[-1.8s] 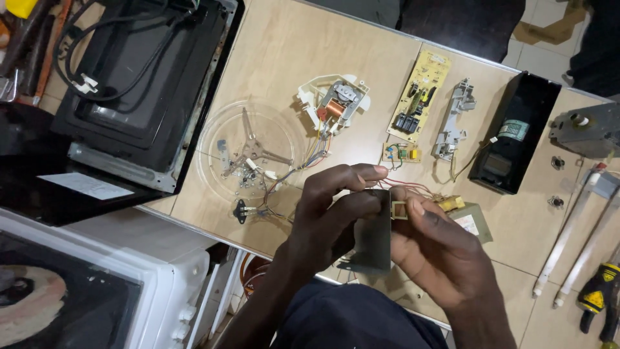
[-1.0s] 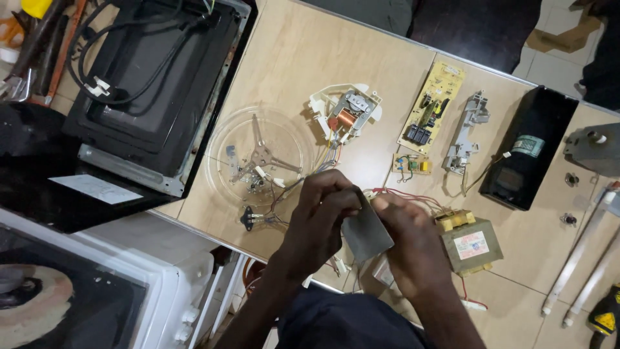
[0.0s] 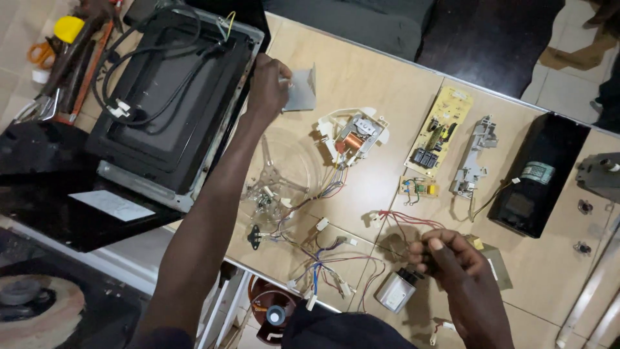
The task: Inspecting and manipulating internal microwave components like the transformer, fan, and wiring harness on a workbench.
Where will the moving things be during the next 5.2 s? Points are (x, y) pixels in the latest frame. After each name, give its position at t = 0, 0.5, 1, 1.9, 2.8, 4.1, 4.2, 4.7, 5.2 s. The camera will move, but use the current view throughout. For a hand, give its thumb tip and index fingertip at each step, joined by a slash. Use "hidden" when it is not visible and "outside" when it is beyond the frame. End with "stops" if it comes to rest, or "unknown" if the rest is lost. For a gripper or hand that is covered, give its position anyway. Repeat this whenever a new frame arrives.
fan motor in white plastic housing: (353, 137) (353, 137) (361, 133) (372, 170) (406, 173) (400, 161) (403, 158) (405, 162) (395, 169)
multicoloured wiring harness: (316, 250) (316, 250) (316, 250) (316, 250) (330, 253) (329, 247) (331, 246) (333, 248) (348, 264)
left hand: (285, 84)/(288, 78) (303, 92)/(298, 70) (364, 161)/(339, 108) (373, 199)/(350, 132) (338, 215)/(343, 193) (350, 192)/(351, 180) (348, 194)/(353, 180) (338, 193)/(344, 177) (351, 202)/(367, 205)
right hand: (432, 238)/(422, 239) (450, 243)/(435, 244) (465, 265)/(449, 265) (410, 173)/(426, 151) (435, 169)/(429, 173) (437, 182)/(427, 174) (438, 181)/(431, 171) (436, 189)/(443, 166) (422, 198)/(429, 182)

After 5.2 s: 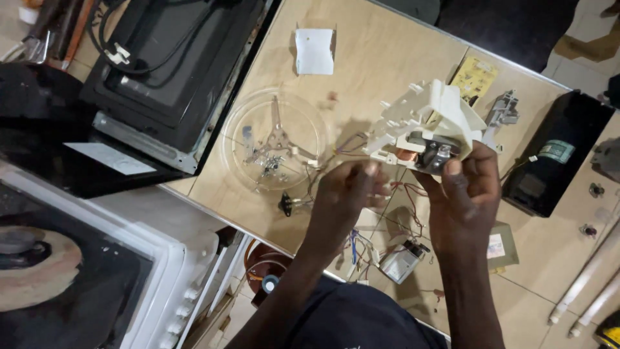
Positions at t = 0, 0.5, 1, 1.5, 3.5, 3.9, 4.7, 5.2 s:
fan motor in white plastic housing: (426, 132) (426, 139) (411, 147) (396, 152) (368, 175) (360, 173) (368, 170) (369, 169)
black needle-nose pliers: hidden hidden hidden hidden hidden (388, 253) (395, 219) (400, 228)
left hand: (374, 166)/(386, 173) (380, 154)/(387, 166) (372, 155)/(369, 162) (362, 157)/(362, 159) (379, 193)/(356, 179) (372, 187)/(348, 173) (375, 190)/(356, 173) (373, 191)/(358, 174)
right hand: (452, 164)/(459, 150) (443, 173)/(449, 158) (428, 186)/(440, 171) (417, 187)/(434, 177) outside (394, 269)/(385, 237) (395, 228)/(382, 230) (406, 241)/(389, 224)

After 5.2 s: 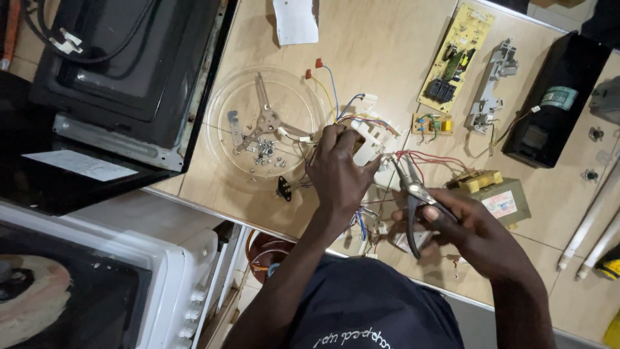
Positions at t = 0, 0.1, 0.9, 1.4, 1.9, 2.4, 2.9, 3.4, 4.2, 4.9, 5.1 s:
black needle-nose pliers: (415, 195) (414, 199) (398, 205) (383, 210) (375, 204) (378, 205) (378, 203) (402, 213) (403, 198) stops
left hand: (378, 161)/(361, 145) (376, 163)/(360, 145) (375, 166)/(355, 148) (372, 166)/(355, 151) (363, 166)/(355, 143) (357, 155)/(351, 132) (376, 164)/(361, 141) (381, 167)/(364, 145) (378, 168)/(366, 146) stops
right hand: (423, 208)/(402, 193) (425, 213)/(398, 202) (403, 220)/(386, 208) (392, 222)/(361, 217) (380, 222)/(367, 230) (380, 221)/(354, 212) (383, 219)/(366, 227) (408, 224)/(379, 221) (405, 212)/(387, 208) (405, 207)/(390, 213) (404, 207)/(393, 217)

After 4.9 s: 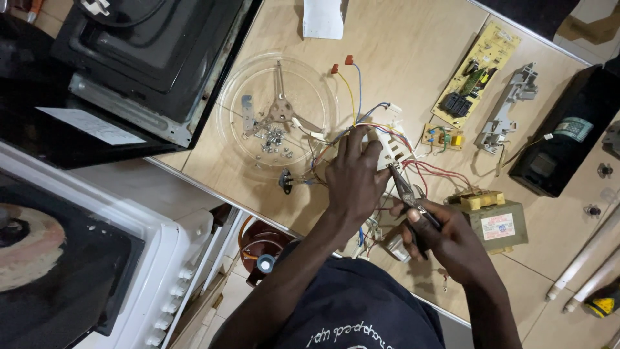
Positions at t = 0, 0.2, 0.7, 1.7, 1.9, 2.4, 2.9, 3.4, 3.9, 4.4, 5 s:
fan motor in white plastic housing: (389, 145) (391, 145) (389, 144) (389, 145) (390, 146) (386, 142) (379, 140) (377, 141) (381, 143) (386, 143) (391, 138)
black needle-nose pliers: (409, 201) (408, 201) (405, 203) (405, 196) (404, 195) (402, 192) (401, 199) (398, 200) (394, 191) (393, 185) (386, 181)
left hand: (385, 172)/(377, 150) (385, 170)/(377, 150) (383, 170)/(376, 152) (381, 171)/(378, 150) (380, 172)/(378, 151) (383, 163)/(378, 147) (392, 153)/(368, 145) (387, 157)/(370, 142) (380, 158)/(371, 144) (386, 160)/(377, 143) (395, 156)/(371, 143)
right hand: (408, 212)/(391, 217) (406, 212)/(393, 221) (402, 216)/(385, 223) (398, 200)/(389, 221) (397, 200)/(389, 218) (399, 201)/(379, 207) (403, 216)/(383, 199) (398, 211)/(384, 213) (392, 199)/(383, 220) (387, 200)/(385, 221) (378, 198)/(379, 198)

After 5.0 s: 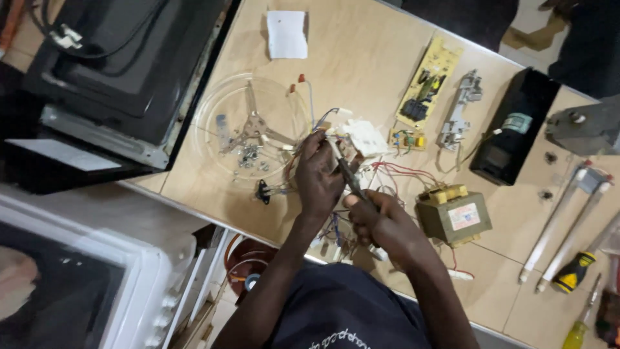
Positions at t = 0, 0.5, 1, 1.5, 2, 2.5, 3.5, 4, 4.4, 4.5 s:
fan motor in white plastic housing: (356, 145) (357, 148) (358, 147) (359, 147) (359, 149) (356, 146) (361, 100) (362, 109) (368, 121) (370, 114)
black needle-nose pliers: (354, 184) (353, 186) (352, 185) (354, 185) (355, 185) (390, 221) (558, 199) (539, 196) outside outside
multicoloured wiring harness: (335, 225) (335, 225) (335, 225) (335, 225) (335, 225) (335, 225) (319, 177) (319, 182) (316, 193) (316, 193)
left hand: (360, 161)/(338, 151) (360, 164)/(340, 154) (362, 163)/(340, 152) (364, 164)/(342, 151) (365, 165)/(343, 149) (360, 162)/(342, 136) (367, 122)/(343, 94) (371, 135)/(333, 105) (372, 145)/(339, 112) (375, 142)/(358, 130)
right hand: (347, 200)/(350, 202) (344, 197)/(344, 211) (344, 201)/(346, 213) (345, 201)/(346, 214) (347, 202)/(344, 212) (389, 230)/(368, 219) (547, 206)/(520, 179) (532, 203)/(501, 175) outside/(587, 186) outside/(601, 183)

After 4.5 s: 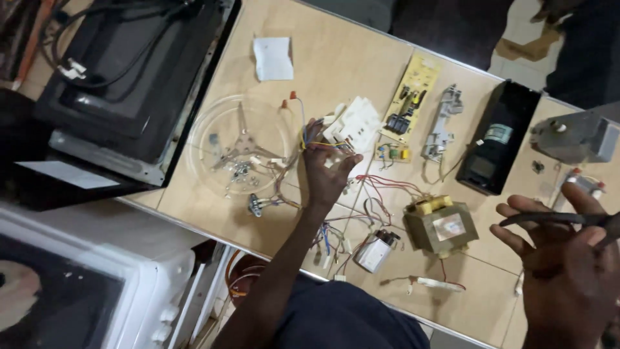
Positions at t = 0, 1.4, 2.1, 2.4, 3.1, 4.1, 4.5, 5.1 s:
fan motor in white plastic housing: (351, 129) (345, 134) (338, 135) (336, 136) (341, 138) (343, 155) stops
black needle-nose pliers: (583, 221) (494, 210) (445, 214) (406, 214) (393, 218) (417, 213) (411, 213) (420, 208)
multicoloured wiring harness: (298, 206) (293, 196) (290, 194) (289, 196) (290, 195) (329, 189) (327, 206) (337, 201)
left hand: (357, 155)/(340, 144) (360, 157)/(332, 129) (352, 162)/(321, 134) (352, 165)/(318, 135) (343, 168)/(316, 145) (334, 224)/(348, 198) (291, 154)/(297, 144) (297, 201)/(307, 206)
right hand: (592, 226)/(565, 190) (485, 218)/(463, 190) (436, 224)/(418, 200) (398, 225)/(381, 204) (386, 228)/(370, 206) (411, 224)/(392, 206) (404, 221)/(385, 208) (412, 219)/(394, 206)

